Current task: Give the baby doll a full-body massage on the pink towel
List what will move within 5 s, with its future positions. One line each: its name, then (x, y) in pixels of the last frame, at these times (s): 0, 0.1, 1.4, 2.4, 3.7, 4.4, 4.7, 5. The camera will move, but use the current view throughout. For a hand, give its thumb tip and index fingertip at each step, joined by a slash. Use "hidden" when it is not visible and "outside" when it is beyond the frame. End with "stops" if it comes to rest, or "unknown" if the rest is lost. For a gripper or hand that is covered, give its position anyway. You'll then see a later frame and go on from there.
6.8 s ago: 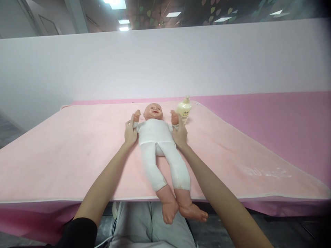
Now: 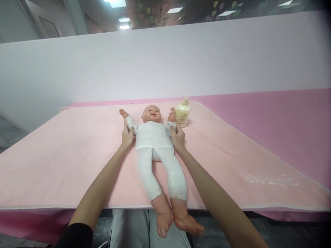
left hand: (134, 126)/(127, 118) (135, 126)/(129, 118) (136, 133)/(135, 130) (138, 122)/(138, 119) (140, 131)/(138, 125) (136, 130)/(138, 126) (137, 125)/(138, 126) (136, 125)/(137, 130)
right hand: (172, 126)/(172, 122) (170, 125)/(170, 122) (174, 134)/(174, 130) (170, 123)/(172, 122) (172, 130)/(174, 125) (171, 127)/(172, 123) (169, 125)/(170, 124) (169, 125)/(170, 126)

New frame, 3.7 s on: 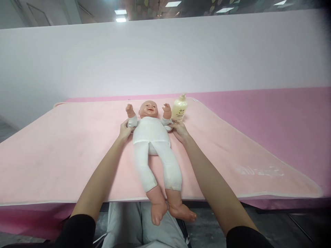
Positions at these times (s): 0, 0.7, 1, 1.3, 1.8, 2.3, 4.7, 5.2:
left hand: (137, 127)/(135, 121) (133, 125)/(135, 122) (134, 120)/(135, 122) (133, 120)/(134, 126) (133, 120)/(134, 126) stops

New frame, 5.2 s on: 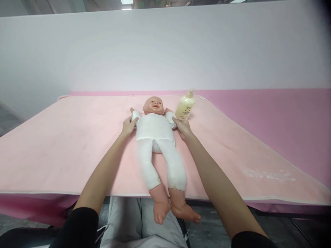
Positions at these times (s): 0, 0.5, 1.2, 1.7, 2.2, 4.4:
left hand: (138, 118)/(139, 119) (139, 118)/(137, 113) (134, 125)/(131, 127) (137, 119)/(136, 115) (135, 116)/(137, 119) (137, 119)/(136, 124)
right hand: (171, 117)/(171, 120) (171, 118)/(172, 117) (176, 125)/(180, 126) (173, 119)/(173, 117) (170, 117)/(172, 120) (172, 119)/(172, 121)

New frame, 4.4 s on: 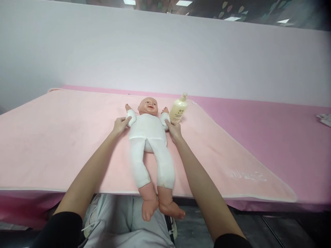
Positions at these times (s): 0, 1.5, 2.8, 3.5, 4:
left hand: (131, 118)/(130, 123) (133, 123)/(133, 121) (131, 128)/(131, 123) (130, 118)/(129, 123) (130, 125)/(127, 118)

